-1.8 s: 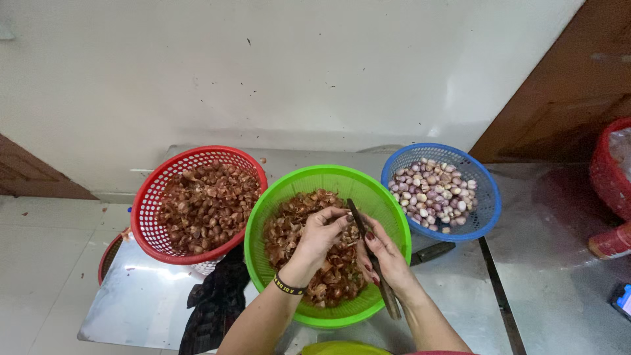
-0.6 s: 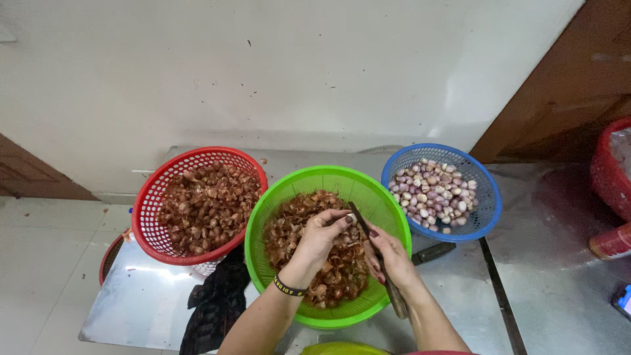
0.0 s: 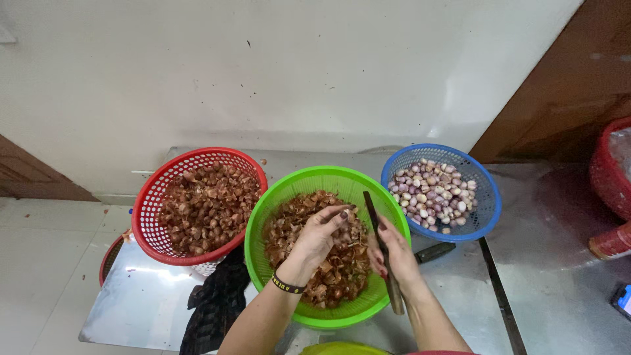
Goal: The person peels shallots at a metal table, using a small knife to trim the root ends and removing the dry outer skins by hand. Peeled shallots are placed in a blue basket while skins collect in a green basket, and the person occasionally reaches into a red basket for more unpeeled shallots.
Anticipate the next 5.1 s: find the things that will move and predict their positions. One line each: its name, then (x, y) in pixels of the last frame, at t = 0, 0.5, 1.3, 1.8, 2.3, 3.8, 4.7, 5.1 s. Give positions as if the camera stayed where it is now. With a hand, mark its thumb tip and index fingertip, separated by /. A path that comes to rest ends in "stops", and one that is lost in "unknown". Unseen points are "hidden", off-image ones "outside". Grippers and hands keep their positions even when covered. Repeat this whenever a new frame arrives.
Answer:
small wooden-handled knife: (383, 252) (366, 256) (374, 258) (378, 255) (373, 258) (370, 257) (435, 220) (368, 260)
left hand: (342, 215)/(348, 208) (339, 213)/(342, 211) (344, 215)/(347, 207) (342, 215)/(347, 207) (344, 218)/(348, 207) (345, 219)/(348, 217) (337, 228)/(343, 210) (339, 227)/(340, 196)
right hand: (381, 228)/(369, 209) (356, 238)/(354, 213) (370, 234)/(358, 214) (376, 230)/(360, 215) (369, 236)/(360, 215) (365, 235)/(358, 218) (432, 180)/(431, 178) (368, 240)/(357, 221)

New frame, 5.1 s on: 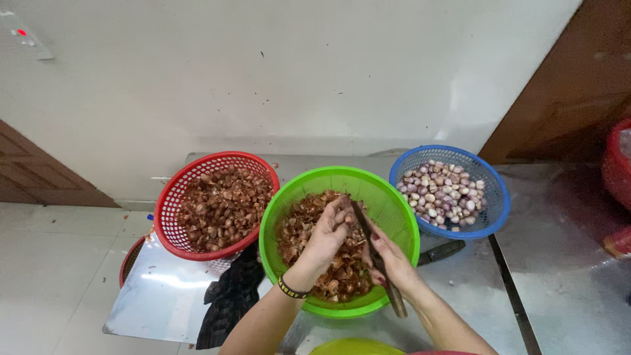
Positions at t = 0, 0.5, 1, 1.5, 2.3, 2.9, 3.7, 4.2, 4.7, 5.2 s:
small wooden-handled knife: (378, 258) (376, 263) (377, 251) (383, 247) (380, 251) (386, 249) (384, 252) stops
small shallot: (346, 208) (346, 223) (351, 217) (350, 210) (353, 211) stops
left hand: (349, 227)/(349, 196) (344, 227)/(344, 216) (348, 223)/(352, 209) (347, 214)/(351, 201) (351, 213)/(353, 207) (352, 217)/(357, 210) (351, 217)/(352, 198) (353, 217)/(357, 205) stops
right hand: (377, 238)/(366, 220) (364, 252)/(357, 223) (372, 233)/(363, 223) (372, 238)/(369, 208) (374, 234)/(364, 210) (380, 229)/(364, 215) (382, 235)/(371, 211) (380, 234)/(366, 214) (375, 241)/(368, 217) (377, 236)/(367, 210)

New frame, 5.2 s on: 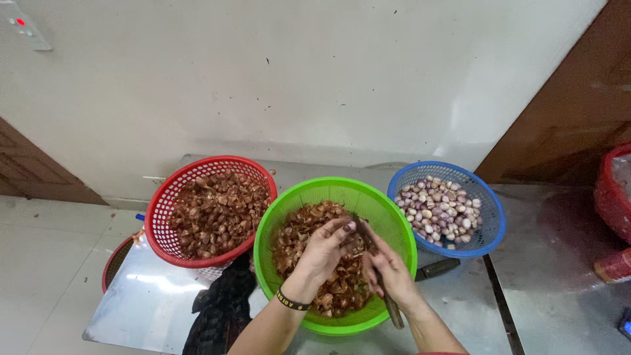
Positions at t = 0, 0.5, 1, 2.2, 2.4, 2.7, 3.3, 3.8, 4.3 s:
small wooden-handled knife: (377, 269) (389, 259) (396, 251) (360, 257) (371, 255) (392, 251) (373, 265) (374, 263) (371, 260)
small shallot: (352, 226) (340, 225) (377, 241) (338, 243) (357, 245) (370, 242) (353, 233) (346, 235) (351, 227)
left hand: (346, 228)/(350, 220) (334, 226)/(345, 224) (375, 240)/(375, 248) (335, 252)/(334, 235) (349, 256)/(350, 241) (354, 247)/(358, 234) (348, 237)/(353, 226) (351, 239)/(351, 234) (344, 227)/(348, 218)
right hand: (374, 250)/(364, 223) (387, 239)/(376, 227) (380, 251)/(376, 236) (350, 247)/(350, 222) (363, 252)/(364, 228) (382, 247)/(391, 225) (369, 255)/(370, 228) (360, 261)/(365, 233) (374, 245)/(362, 234)

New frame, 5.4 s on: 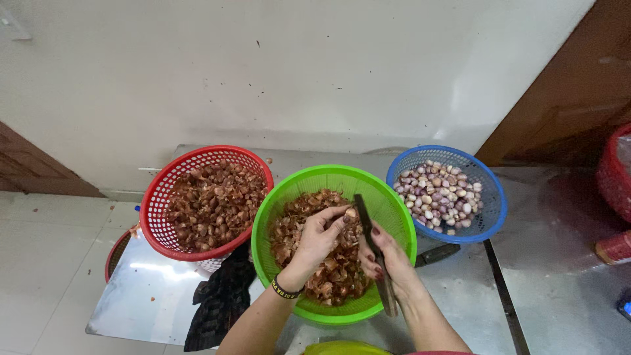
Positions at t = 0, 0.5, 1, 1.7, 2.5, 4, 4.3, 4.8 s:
right hand: (375, 232)/(362, 222) (368, 235)/(360, 218) (360, 243)/(366, 214) (376, 225)/(366, 210) (366, 235)/(360, 213) (374, 233)/(359, 211) stops

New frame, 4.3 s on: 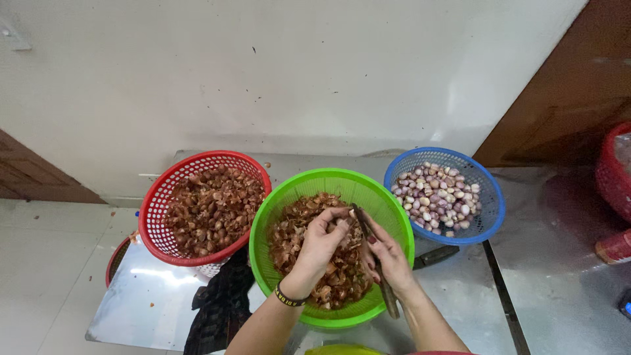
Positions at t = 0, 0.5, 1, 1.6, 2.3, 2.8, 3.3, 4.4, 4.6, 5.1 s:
small wooden-handled knife: (375, 259) (376, 263) (379, 259) (378, 260) (371, 263) (376, 261) (385, 264) (426, 248) (416, 251) (410, 258)
left hand: (347, 222)/(349, 215) (343, 219)/(341, 219) (344, 218)/(343, 217) (343, 220)/(346, 215) (347, 220)/(350, 211) (343, 219)/(349, 211) (342, 218)/(347, 220) (313, 229)/(329, 211) (342, 232)/(340, 232) (342, 249)/(354, 236)
right hand: (370, 240)/(360, 213) (373, 240)/(357, 221) (377, 234)/(359, 218) (376, 233)/(356, 227) (365, 240)/(357, 218) (375, 235)/(359, 217) (373, 241)/(368, 215) (436, 220)/(414, 225) (422, 222)/(401, 211) (414, 227)/(393, 214)

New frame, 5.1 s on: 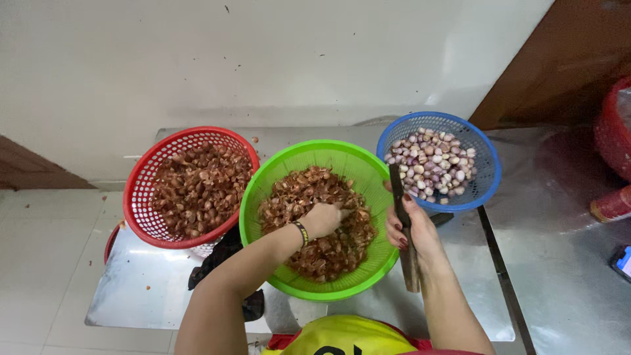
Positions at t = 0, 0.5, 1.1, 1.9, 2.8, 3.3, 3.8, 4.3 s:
small wooden-handled knife: (404, 227) (380, 227) (417, 210) (372, 242) (370, 238) (378, 225) (374, 230) (371, 240)
left hand: (337, 221)/(348, 208) (352, 206)/(353, 200) (332, 187)/(336, 185) (337, 195)/(343, 187) (347, 203)/(349, 188) (336, 198)/(345, 189) (334, 200)/(336, 188) (335, 196)/(336, 190)
right hand: (408, 196)/(387, 184) (362, 218)/(365, 201) (399, 180)/(405, 166) (360, 225)/(358, 197) (362, 214)/(357, 200) (378, 204)/(368, 195) (376, 208)/(364, 200) (370, 219)/(358, 194)

